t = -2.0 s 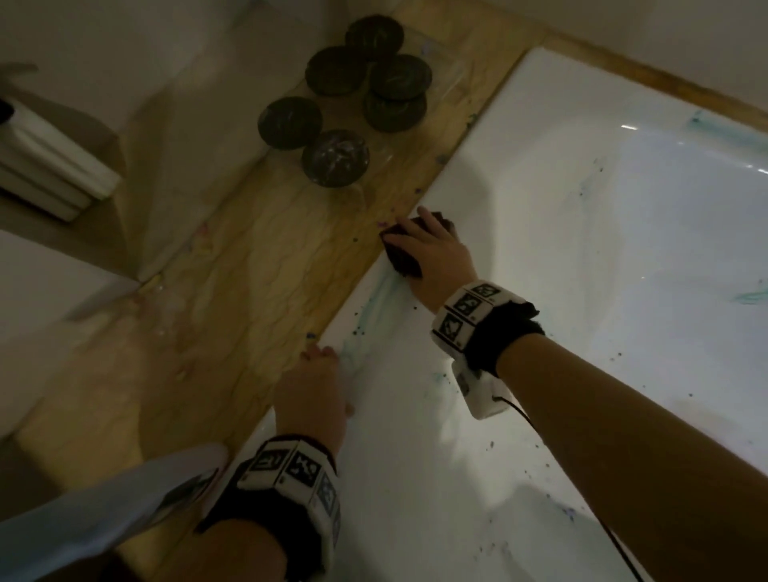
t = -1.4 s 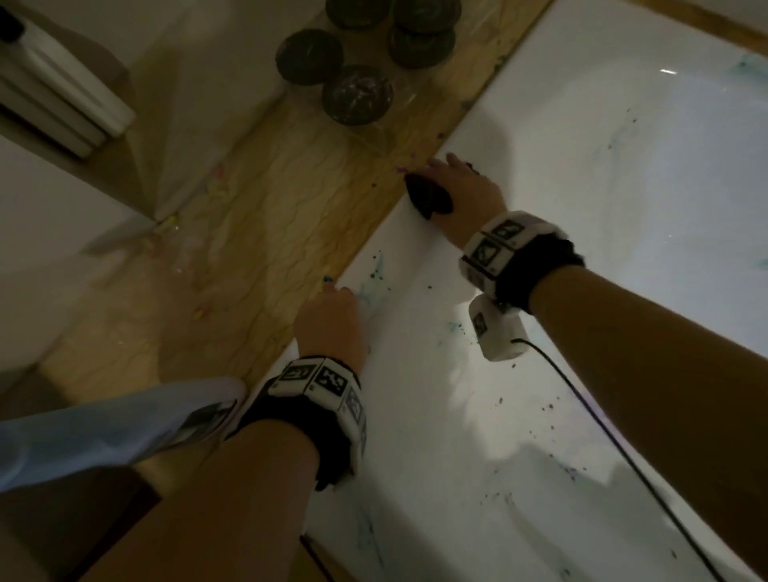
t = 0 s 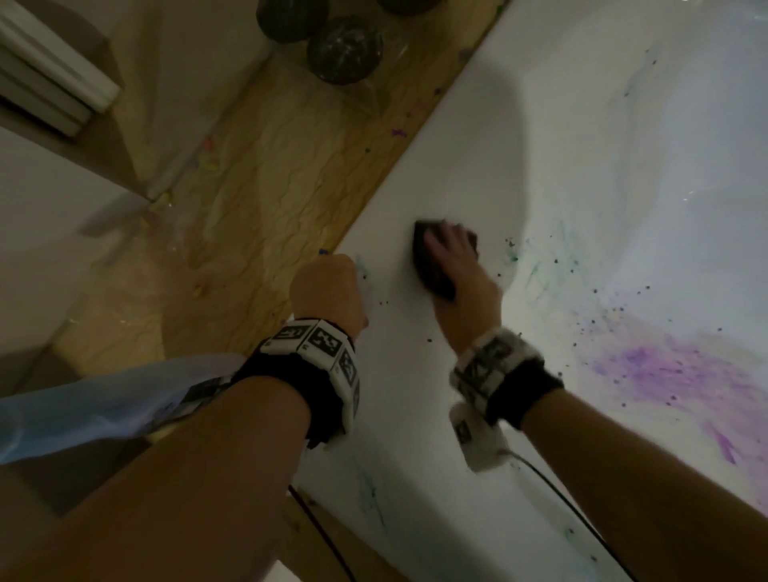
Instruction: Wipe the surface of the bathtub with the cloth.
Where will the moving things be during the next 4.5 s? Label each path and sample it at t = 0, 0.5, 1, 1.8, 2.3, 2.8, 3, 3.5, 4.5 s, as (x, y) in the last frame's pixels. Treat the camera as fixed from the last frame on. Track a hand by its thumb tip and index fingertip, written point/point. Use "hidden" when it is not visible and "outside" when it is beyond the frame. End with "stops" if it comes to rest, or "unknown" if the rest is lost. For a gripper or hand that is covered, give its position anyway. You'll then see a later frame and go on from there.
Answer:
dark cloth: (442, 256) (419, 264) (440, 305) (402, 327) (347, 319) (317, 309) (350, 361) (385, 294) (454, 462)
left hand: (363, 317)/(341, 283) (364, 318)/(337, 281) (365, 315)/(338, 257) (350, 358)/(304, 296) (337, 371)/(307, 331) (315, 391)/(278, 344) (273, 393)/(276, 344) (279, 392)/(278, 342) (450, 462)/(453, 459)
right hand: (440, 284)/(427, 231) (423, 280)/(404, 244) (442, 317)/(415, 292) (406, 328)/(375, 317) (338, 339)/(307, 335) (320, 339)/(280, 326) (383, 402)/(338, 403) (396, 314)/(356, 283) (455, 481)/(455, 449)

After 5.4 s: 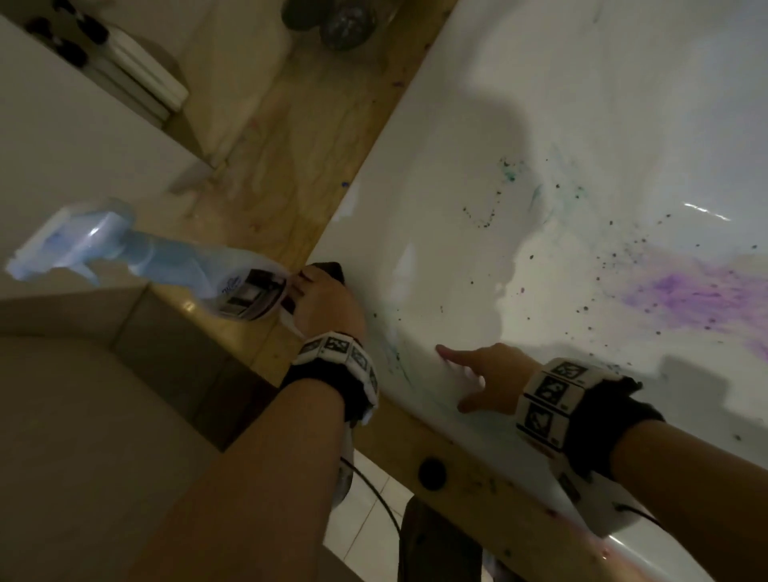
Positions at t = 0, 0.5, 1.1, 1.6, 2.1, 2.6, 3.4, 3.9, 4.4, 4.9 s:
dark cloth: (317, 283) (310, 264) (367, 300) (383, 359) (415, 382) (393, 372) (396, 323) (389, 353) (462, 284) (457, 218)
left hand: (339, 283)/(301, 266) (324, 269)/(302, 252) (377, 299)/(349, 283) (419, 389)/(375, 353) (390, 383)/(402, 351) (331, 346)/(339, 306) (335, 347)/(336, 302) (338, 348)/(336, 302) (343, 268)/(345, 246) (386, 239)/(383, 191)
right hand: (452, 403)/(436, 336) (462, 401)/(439, 342) (467, 400)/(445, 350) (476, 394)/(454, 358) (409, 372)/(389, 329) (403, 416)/(378, 380) (400, 328)/(387, 302) (390, 368)/(372, 340) (452, 278)/(457, 257) (458, 215)/(462, 193)

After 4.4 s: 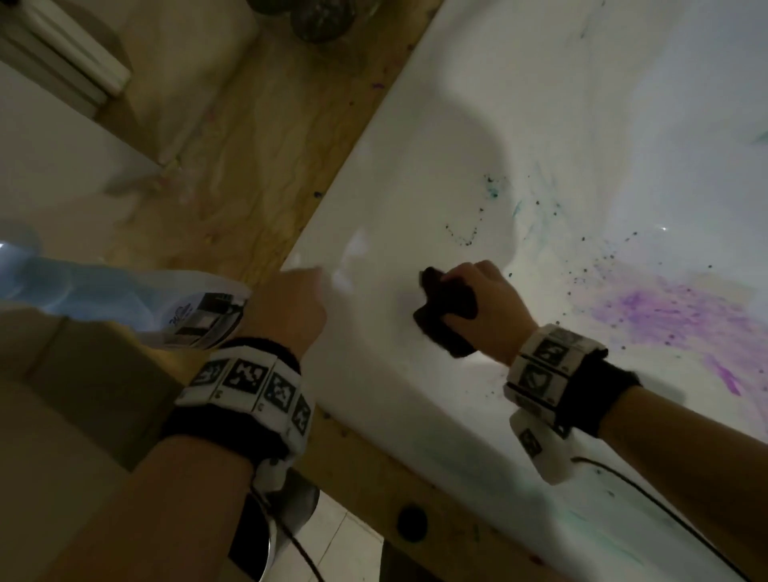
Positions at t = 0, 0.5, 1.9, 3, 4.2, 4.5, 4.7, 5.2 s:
dark cloth: (446, 312) (440, 237) (599, 50) (607, 13) (521, 138) (568, 68) (517, 164) (491, 183)
left hand: (315, 294)/(317, 267) (364, 260)/(361, 206) (502, 105)/(485, 41) (499, 103)/(498, 27) (496, 116)/outside (495, 115)/outside (494, 116)/outside (490, 115)/(524, 1)
right hand: (435, 307)/(440, 282) (441, 234)/(446, 210) (589, 54)/(595, 27) (598, 11)/outside (528, 146)/(512, 123) (563, 76)/(569, 49) (514, 168)/(509, 144) (489, 208)/(486, 160)

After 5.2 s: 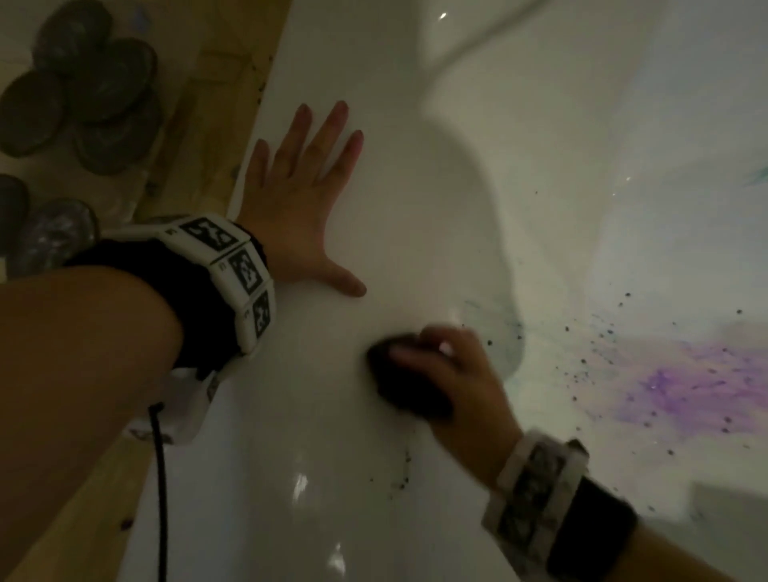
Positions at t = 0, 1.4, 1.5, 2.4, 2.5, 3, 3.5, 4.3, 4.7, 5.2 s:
dark cloth: (408, 377) outside (400, 495) (427, 385) (468, 388) (428, 397) (581, 272) outside outside (455, 113)
left hand: (370, 290)/(359, 124) (298, 501)/(287, 305) (296, 503)/(286, 305) (299, 497)/(291, 303) (300, 501)/(289, 310) (306, 512)/(289, 309) (363, 307)/(336, 164) (382, 164)/(387, 42) (391, 174)/(386, 36) (389, 175)/(386, 38)
right hand: (420, 405)/(386, 356) outside (394, 499)/(386, 457) (428, 372)/(441, 358) (465, 352)/(483, 358) (434, 397)/(428, 377) (579, 262)/(601, 241) outside outside (465, 129)/(452, 101)

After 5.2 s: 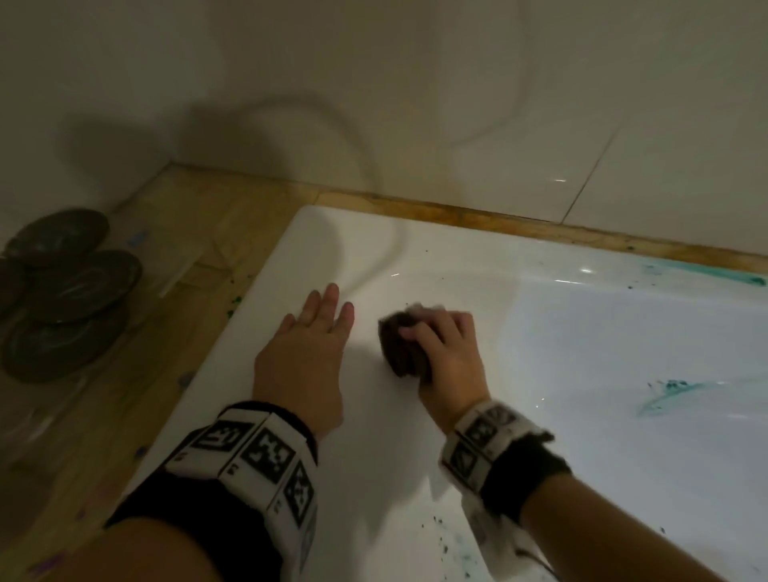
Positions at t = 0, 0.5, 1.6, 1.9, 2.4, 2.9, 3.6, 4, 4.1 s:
dark cloth: (404, 343) (408, 271) (470, 284) (402, 368) (388, 490) (449, 361) (488, 405) outside outside
left hand: (342, 394)/(353, 287) (341, 387)/(352, 287) (341, 386)/(351, 288) (342, 406)/(352, 293) (343, 417)/(352, 295) (344, 420)/(352, 295) (343, 415)/(354, 293) (348, 427)/(358, 305) (330, 484)/(351, 345)
right hand: (413, 356)/(402, 334) (406, 282)/(405, 261) (465, 297)/(484, 267) (414, 374)/(390, 359) (394, 532)/(371, 473) (447, 376)/(455, 344) (488, 409)/(497, 385) outside (434, 575)/(432, 551)

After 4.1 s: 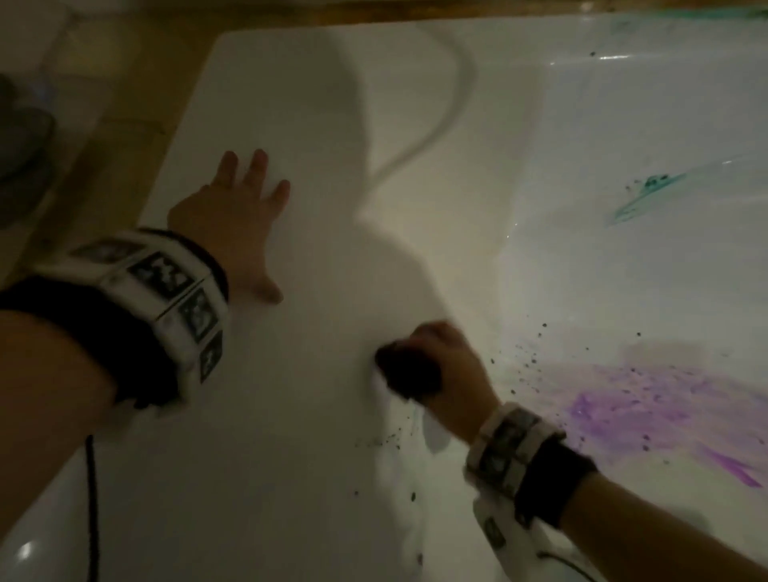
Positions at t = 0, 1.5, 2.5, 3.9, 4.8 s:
dark cloth: (408, 370) outside outside (417, 460) (430, 346)
left hand: (284, 296)/(285, 173) (273, 528)/(306, 364) (275, 560)/(305, 393) (330, 479)/(331, 345) (337, 433)/(342, 324)
right hand: (394, 363)/(393, 348) (358, 573)/(361, 557) outside (414, 437)/(425, 427) (431, 329)/(438, 331)

